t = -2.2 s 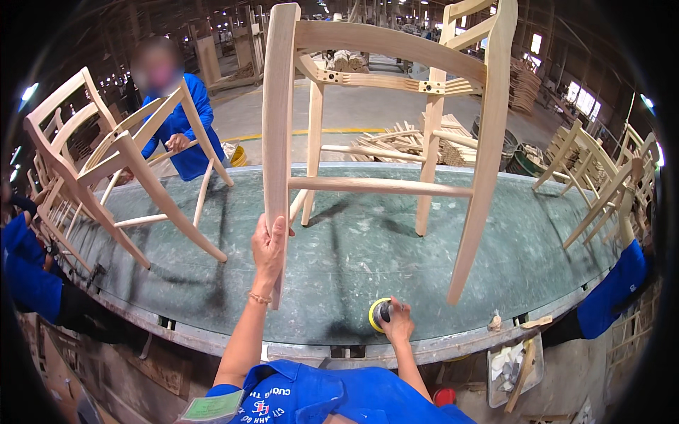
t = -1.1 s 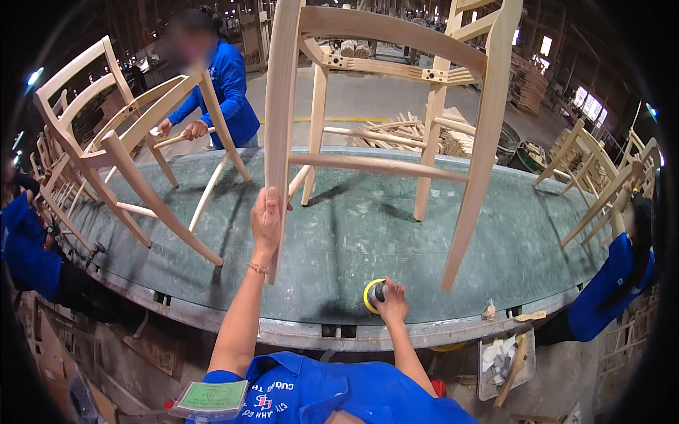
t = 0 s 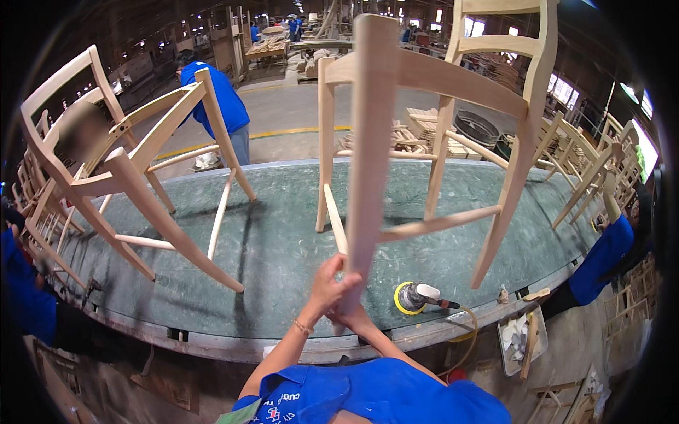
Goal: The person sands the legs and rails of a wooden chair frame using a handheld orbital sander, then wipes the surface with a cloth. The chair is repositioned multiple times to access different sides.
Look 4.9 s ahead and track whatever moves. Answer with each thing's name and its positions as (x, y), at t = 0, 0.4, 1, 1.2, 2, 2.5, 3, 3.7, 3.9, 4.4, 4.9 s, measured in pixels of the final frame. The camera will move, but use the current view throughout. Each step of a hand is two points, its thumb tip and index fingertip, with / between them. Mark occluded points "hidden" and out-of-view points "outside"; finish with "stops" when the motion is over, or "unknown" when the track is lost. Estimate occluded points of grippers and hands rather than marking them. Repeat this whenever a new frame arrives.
light wooden chair frame: (435, 90) (473, 146) (463, 157) (464, 163) (455, 140) (457, 134) (459, 144) (460, 151) (459, 153) (456, 157) (453, 163)
orbital sander with yellow pad: (412, 298) (412, 298) (412, 298) (412, 298) (408, 291) (405, 171) (426, 156) (415, 134) (425, 144) (400, 169) (391, 184)
left hand: (358, 272)/(353, 263) (353, 212)/(331, 197) (350, 174)/(341, 171) (375, 138)/(364, 136) (391, 85)/(387, 100) (382, 83)/(382, 106) (379, 84)/(378, 101) (374, 87)/(374, 102) (373, 86)/(373, 100) (369, 88)/(371, 101) (366, 88)/(365, 101)
right hand: (323, 313)/(329, 307) (462, 342)/(468, 340) (472, 346)/(473, 343) (502, 308)/(483, 302) (411, 300)/(416, 276) (400, 187)/(398, 162) (419, 169)/(422, 146) (407, 146)/(406, 124) (415, 156)/(418, 134) (392, 187)/(389, 164) (383, 201)/(380, 181)

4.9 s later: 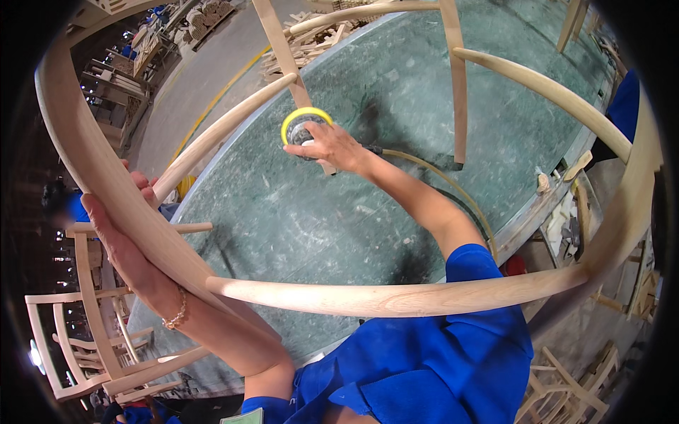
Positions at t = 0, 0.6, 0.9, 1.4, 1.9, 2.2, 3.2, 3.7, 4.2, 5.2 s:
light wooden chair frame: (355, 69) (348, 66) (341, 60) (330, 61) (334, 79) (344, 74) (344, 61) (343, 64) (339, 66) (344, 56)
orbital sander with yellow pad: (307, 132) (316, 97) (321, 85) (317, 58) (289, 46) (320, 59) (301, 98) (310, 108) (304, 95) (338, 221)
right hand: (315, 156)/(285, 148) (324, 119)/(299, 101) (329, 107)/(304, 89) (321, 77)/(300, 51) (288, 67)/(270, 45) (323, 85)/(298, 61) (300, 104)/(327, 76) (318, 110)/(334, 91) (311, 99)/(328, 86) (291, 89)/(278, 57)

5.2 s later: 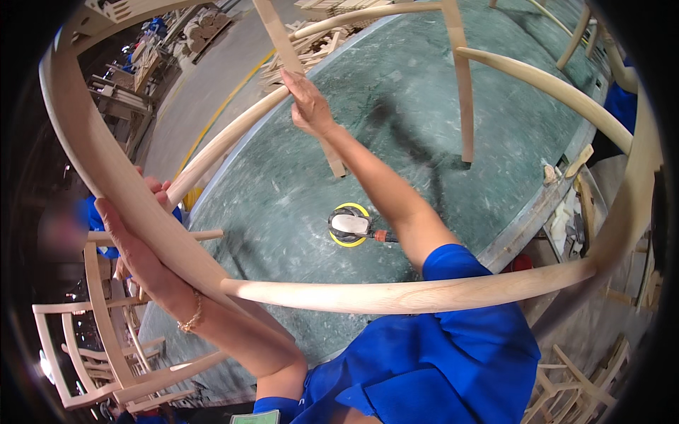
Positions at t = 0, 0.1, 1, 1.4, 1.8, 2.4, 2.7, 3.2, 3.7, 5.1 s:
light wooden chair frame: (350, 69) (357, 66) (359, 53) (340, 41) (303, 39) (279, 49) (258, 43) (253, 53) (262, 54) (215, 84)
orbital sander with yellow pad: (349, 225) (349, 225) (349, 225) (349, 225) (340, 229) (301, 159) (294, 122) (329, 77) (263, 63) (308, 123)
left hand: (98, 205)/(135, 172) (98, 200)/(135, 168) (100, 182)/(136, 154) (103, 186)/(142, 164) (102, 194)/(150, 172) (103, 201)/(154, 178) (100, 203)/(154, 180) (102, 185)/(151, 157) stops
right hand: (298, 100)/(283, 69) (300, 103)/(291, 69) (324, 117)/(305, 92) (330, 139)/(315, 116) (348, 243)/(328, 223) (327, 173)/(294, 152) (318, 135)/(284, 128) (350, 97)/(317, 77) (290, 71)/(250, 69) (329, 132)/(299, 135)

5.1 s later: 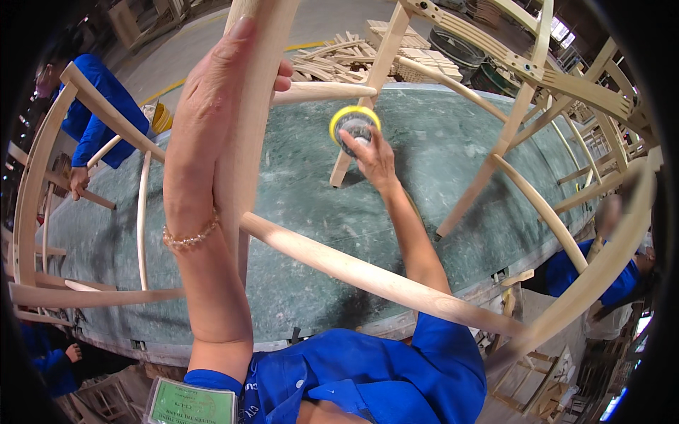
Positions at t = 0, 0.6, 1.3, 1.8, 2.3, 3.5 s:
light wooden chair frame: (451, 85) (486, 104) (537, 207) (548, 188) (548, 223) (389, 141)
orbital sander with yellow pad: (354, 130) (313, 281) (310, 290) stops
left hand: (246, 16)/(283, 46) (235, 38)/(269, 68) (277, 360)/(280, 319) (333, 228)/(321, 194) (366, 203)/(356, 180) (143, 75)/(167, 70)
right hand: (358, 148)/(341, 133) (312, 294)/(308, 264) (267, 355)/(270, 330) (411, 396)/(425, 393) (408, 392)/(423, 391) (450, 342)/(454, 328)

